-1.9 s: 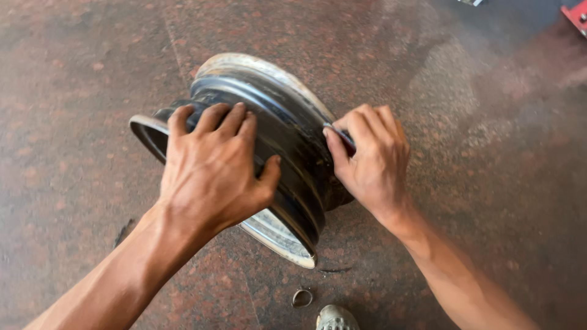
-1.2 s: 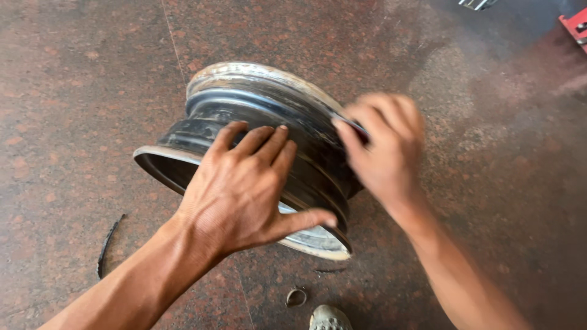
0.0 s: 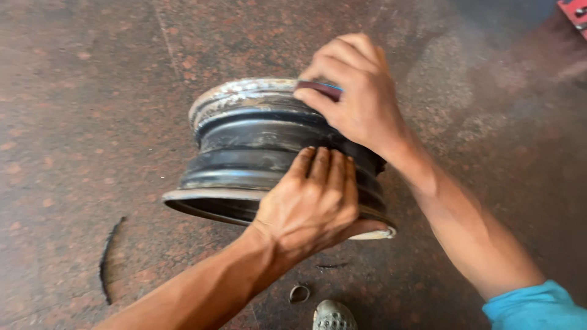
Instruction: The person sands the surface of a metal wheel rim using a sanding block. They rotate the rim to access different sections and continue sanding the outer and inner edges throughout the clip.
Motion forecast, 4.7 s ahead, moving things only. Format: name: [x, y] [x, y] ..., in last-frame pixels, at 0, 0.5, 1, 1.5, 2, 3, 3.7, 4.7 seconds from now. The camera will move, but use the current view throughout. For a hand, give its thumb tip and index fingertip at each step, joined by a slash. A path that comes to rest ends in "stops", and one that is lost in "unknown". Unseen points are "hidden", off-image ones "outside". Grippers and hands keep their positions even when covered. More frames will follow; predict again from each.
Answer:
black metal wheel rim: [283, 158] [294, 157] [292, 155] [294, 158] [289, 158] [290, 156] [285, 157] [291, 165]
maroon and blue sanding block: [320, 90] [382, 112] [379, 115] [339, 89] [333, 88] [341, 95] [340, 97] [350, 95]
left hand: [380, 232]/[340, 160] [382, 243]/[350, 166] [378, 237]/[342, 162] [383, 245]/[350, 168] [378, 241]/[346, 166] [378, 244]/[345, 174] [377, 244]/[343, 174] [359, 240]/[349, 180]
right hand: [303, 99]/[315, 87] [357, 110]/[375, 105] [356, 109]/[376, 104] [320, 95]/[323, 80] [321, 99]/[323, 84] [330, 94]/[325, 91] [331, 96]/[326, 83] [331, 99]/[328, 83]

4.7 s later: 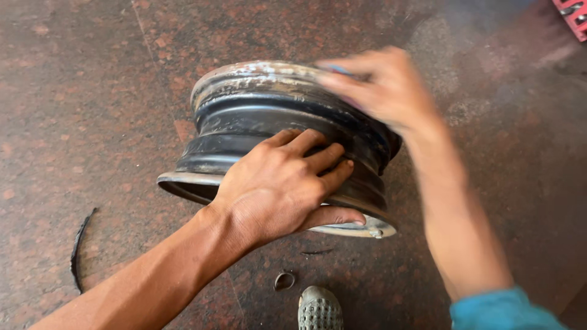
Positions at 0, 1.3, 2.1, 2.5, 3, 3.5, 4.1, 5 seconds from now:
black metal wheel rim: [284, 148] [286, 145] [276, 150] [297, 148] [305, 135] [308, 144] [302, 139] [300, 145]
maroon and blue sanding block: [343, 75] [351, 81] [319, 80] [434, 138] [435, 117] [361, 110] [388, 105] [326, 81]
left hand: [356, 224]/[344, 165] [359, 220]/[345, 160] [356, 219]/[333, 172] [349, 216]/[339, 162] [353, 214]/[341, 162] [361, 227]/[365, 173] [345, 217]/[349, 156] [347, 223]/[346, 166]
right hand: [324, 79]/[320, 62] [325, 77]/[323, 62] [300, 79]/[315, 74] [418, 129]/[435, 129] [421, 140]/[437, 129] [371, 120]/[371, 105] [363, 106]/[377, 102] [315, 89]/[328, 62]

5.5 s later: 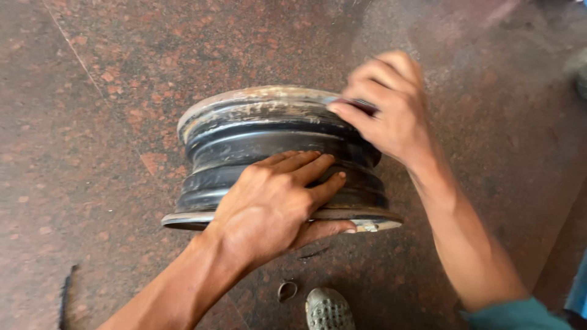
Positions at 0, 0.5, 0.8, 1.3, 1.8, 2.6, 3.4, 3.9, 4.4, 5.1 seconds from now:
black metal wheel rim: [282, 160] [284, 163] [284, 160] [281, 152] [274, 154] [273, 155] [273, 152] [281, 155] [284, 155] [274, 151]
maroon and blue sanding block: [353, 105] [341, 98] [359, 101] [349, 110] [315, 109] [323, 114] [336, 90] [363, 99] [367, 114] [361, 99]
left hand: [349, 231]/[339, 173] [345, 238]/[336, 179] [346, 231]/[338, 174] [351, 228]/[341, 171] [350, 227]/[340, 177] [352, 228]/[337, 181] [344, 232]/[325, 166] [329, 235]/[314, 168] [297, 226]/[287, 164] [343, 218]/[287, 149]
right hand: [325, 109]/[339, 99] [326, 109]/[333, 79] [335, 111]/[336, 71] [330, 112]/[328, 106] [310, 113]/[301, 107] [311, 114]/[303, 108] [318, 102]/[334, 91] [338, 105]/[342, 84] [363, 123]/[358, 98] [339, 105]/[343, 68]

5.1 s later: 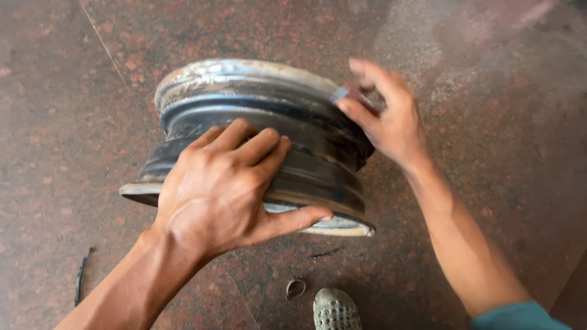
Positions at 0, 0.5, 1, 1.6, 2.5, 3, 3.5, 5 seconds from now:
black metal wheel rim: [257, 148] [252, 151] [248, 158] [253, 160] [255, 166] [256, 165] [253, 162] [238, 150]
maroon and blue sanding block: [356, 99] [310, 73] [312, 76] [309, 72] [284, 72] [343, 93] [356, 115] [327, 106]
left hand: [323, 222]/[272, 147] [325, 223]/[272, 158] [325, 220]/[284, 150] [319, 232]/[275, 154] [328, 236]/[285, 155] [322, 241]/[288, 156] [267, 239]/[267, 147] [287, 202]/[262, 196]
right hand: [331, 104]/[339, 66] [294, 83]/[305, 38] [296, 94]/[312, 66] [291, 86]/[319, 77] [281, 85]/[312, 77] [323, 101]/[344, 95] [342, 119]/[362, 104] [314, 112]/[320, 104]

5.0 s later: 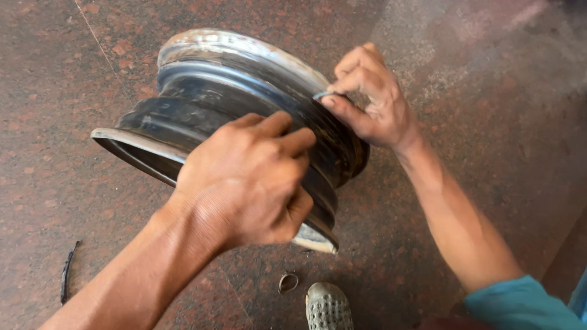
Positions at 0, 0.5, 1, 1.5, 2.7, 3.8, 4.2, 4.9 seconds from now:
black metal wheel rim: [243, 138] [246, 140] [245, 135] [257, 136] [245, 138] [232, 135] [235, 140] [237, 142]
maroon and blue sanding block: [332, 95] [332, 99] [335, 97] [348, 95] [332, 88] [339, 94] [344, 100] [342, 108]
left hand: [292, 190]/[266, 185] [286, 196]/[266, 185] [286, 190]/[271, 181] [293, 190]/[280, 182] [311, 173]/[288, 168] [281, 178]/[275, 175] [280, 175]/[273, 174] [280, 184]/[275, 178]
right hand: [319, 101]/[324, 94] [321, 101]/[328, 94] [327, 108]/[332, 97] [330, 104]/[335, 94] [319, 89]/[325, 75] [323, 87]/[337, 91] [324, 89]/[341, 95] [325, 108]/[340, 101]

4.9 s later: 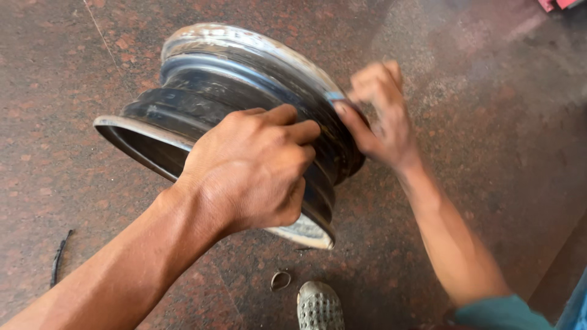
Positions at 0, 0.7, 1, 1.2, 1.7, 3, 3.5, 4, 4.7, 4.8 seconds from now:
black metal wheel rim: [243, 133] [247, 129] [240, 132] [237, 131] [244, 139] [241, 127] [252, 121] [247, 122] [250, 118] [247, 118]
maroon and blue sanding block: [347, 105] [301, 50] [321, 87] [317, 72] [307, 65] [336, 98] [318, 62] [329, 115] [299, 34] [321, 84]
left hand: [284, 176]/[278, 170] [278, 180]/[282, 169] [256, 177]/[248, 180] [255, 167]/[267, 167] [278, 184]/[280, 178] [259, 86]/[235, 63] [257, 83]/[233, 47] [253, 77]/[224, 46] [265, 97]/[238, 49] [263, 98]/[239, 55]
right hand: [330, 105]/[345, 99] [306, 57]/[319, 54] [315, 87]/[326, 86] [300, 72]/[313, 71] [293, 70]/[308, 69] [325, 87]/[332, 96] [311, 53]/[315, 56] [320, 104]/[332, 110] [297, 35]/[308, 41] [309, 72]/[323, 79]

